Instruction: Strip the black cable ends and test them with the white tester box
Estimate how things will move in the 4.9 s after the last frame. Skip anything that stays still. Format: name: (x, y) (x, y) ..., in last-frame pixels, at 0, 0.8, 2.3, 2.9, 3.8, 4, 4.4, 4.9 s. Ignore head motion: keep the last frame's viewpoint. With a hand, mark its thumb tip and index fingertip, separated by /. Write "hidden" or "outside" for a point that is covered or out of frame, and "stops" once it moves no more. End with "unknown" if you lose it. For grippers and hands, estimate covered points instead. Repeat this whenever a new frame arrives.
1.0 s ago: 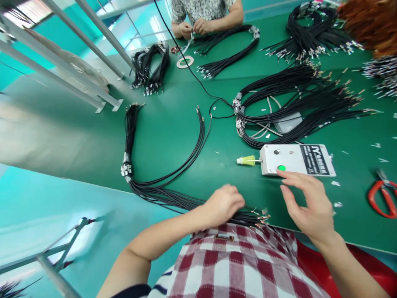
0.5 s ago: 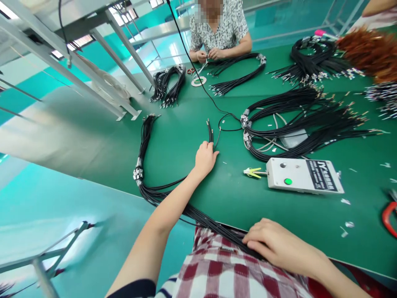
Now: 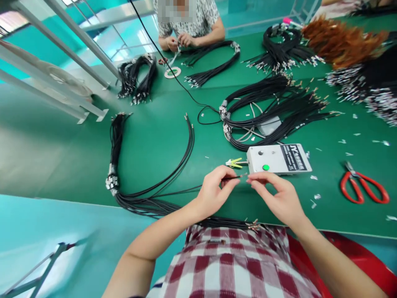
black cable with stripped end: (183, 191) (183, 205) (187, 209) (182, 207) (177, 204) stops
left hand: (237, 181)/(235, 181) (237, 185)/(238, 191) (235, 186)/(233, 189) (233, 179)/(229, 185) (221, 164)/(222, 167) (222, 164)/(224, 167) (222, 164)/(223, 167) (218, 164)/(220, 167)
right hand: (252, 183)/(249, 179) (241, 179)/(240, 179) (237, 186)/(237, 191) (234, 184)/(232, 181) (238, 159)/(238, 165) (239, 160)/(238, 165) (239, 166)/(237, 159) (266, 179)/(263, 176)

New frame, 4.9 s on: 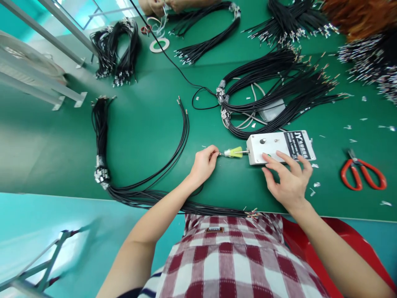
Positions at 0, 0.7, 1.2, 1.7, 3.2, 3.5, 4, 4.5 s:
left hand: (217, 153)/(218, 155) (221, 168)/(222, 173) (229, 175)/(230, 179) (231, 177)/(231, 181) (221, 152)/(222, 155) (221, 153)/(222, 155) (219, 157)/(215, 160) (251, 205)/(250, 199)
right hand: (267, 168)/(265, 165) (247, 167)/(245, 168) (238, 173)/(238, 175) (238, 176)/(239, 176) (235, 155)/(236, 148) (276, 165)/(276, 163) (271, 170)/(269, 165) (263, 171)/(257, 166)

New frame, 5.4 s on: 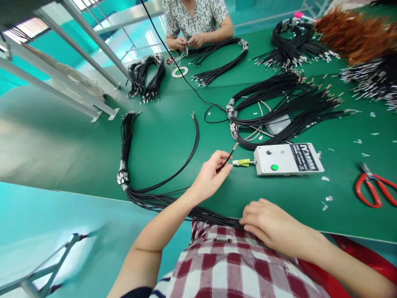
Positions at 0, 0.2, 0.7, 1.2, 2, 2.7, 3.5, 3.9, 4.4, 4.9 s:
black cable with stripped end: (180, 190) (186, 193) (190, 200) (190, 201) (193, 199) (189, 202) (195, 201) (194, 202) (188, 202) (184, 200)
left hand: (231, 165)/(230, 160) (246, 173)/(247, 176) (249, 178)/(249, 183) (246, 181)/(247, 183) (247, 187)/(251, 189) (252, 197)/(249, 207) (251, 187)/(248, 189) (248, 183)/(244, 186) (239, 181)/(241, 185) (231, 163)/(228, 165)
right hand: (245, 222)/(246, 231) (255, 183)/(250, 182) (257, 181)/(249, 171) (252, 179)/(252, 175) (255, 182)/(254, 184) (254, 197)/(254, 200) (251, 188)/(252, 194) (256, 186)/(254, 188) (245, 180)/(247, 185) (249, 160)/(245, 163)

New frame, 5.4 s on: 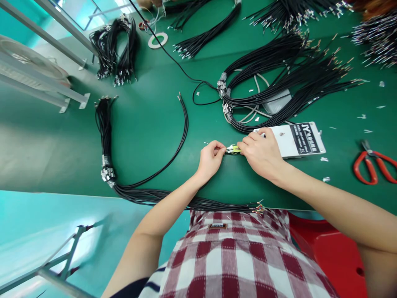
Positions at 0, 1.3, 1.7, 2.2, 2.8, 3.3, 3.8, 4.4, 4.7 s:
black cable with stripped end: hidden hidden (157, 173) (165, 196) (175, 188) (179, 187) stops
left hand: (227, 149)/(225, 151) (243, 205)/(242, 210) (182, 140)/(183, 141) (238, 162)/(237, 154) (245, 191)/(241, 198) (245, 184)/(244, 190) (239, 178)/(239, 181) (237, 177)/(236, 180) (240, 179)/(238, 181)
right hand: (244, 143)/(244, 153) (267, 174)/(263, 169) (244, 202)/(236, 198) (251, 169)/(244, 157) (244, 183)/(237, 174) (251, 178)/(243, 172) (252, 177)/(248, 166) (247, 181)/(239, 175) (242, 175)/(242, 174)

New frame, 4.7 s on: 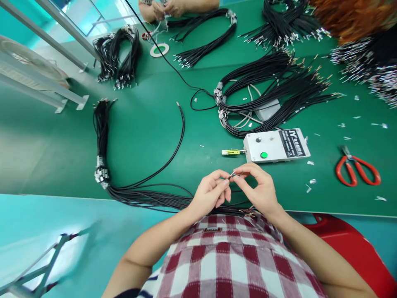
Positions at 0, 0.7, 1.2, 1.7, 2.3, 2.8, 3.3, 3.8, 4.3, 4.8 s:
left hand: (233, 179)/(231, 181) (245, 176)/(239, 173) (233, 172)/(228, 177) (224, 174)/(224, 182) (219, 151)/(214, 157) (222, 149)/(217, 154) (222, 151)/(219, 154) (220, 152)/(215, 155) (246, 211)/(249, 215) (180, 141)/(181, 142)
right hand: (235, 175)/(235, 174) (234, 175)/(237, 180) (237, 176)/(237, 184) (230, 177)/(231, 175) (236, 153)/(236, 148) (238, 148)/(237, 151) (240, 153)/(240, 146) (267, 167)/(265, 164) (266, 173)/(264, 168) (234, 201)/(229, 202)

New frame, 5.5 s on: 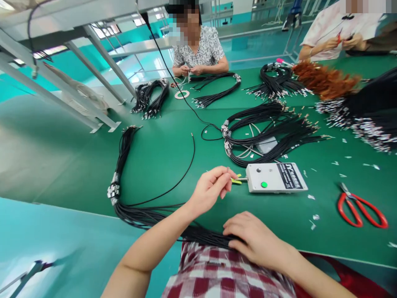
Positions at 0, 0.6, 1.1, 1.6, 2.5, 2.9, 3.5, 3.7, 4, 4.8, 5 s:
black cable with stripped end: (174, 205) (186, 209) (186, 208) (186, 208) (188, 210) (187, 210) (182, 208) stops
left hand: (233, 174)/(237, 181) (247, 203)/(246, 206) (246, 203)/(245, 208) (245, 203)/(242, 211) (243, 199)/(239, 199) (239, 198)/(235, 201) (233, 195)/(230, 198) (232, 196)/(230, 199) (230, 195)/(228, 198) (224, 177)/(220, 180) (225, 177)/(221, 180)
right hand: (231, 240)/(225, 236) (251, 207)/(244, 193) (247, 203)/(247, 199) (242, 201)/(243, 202) (241, 201)/(240, 205) (242, 202)/(239, 204) (235, 198)/(233, 200) (236, 198)/(234, 198) (235, 196)/(234, 191) (238, 175)/(238, 182) (238, 174)/(239, 183)

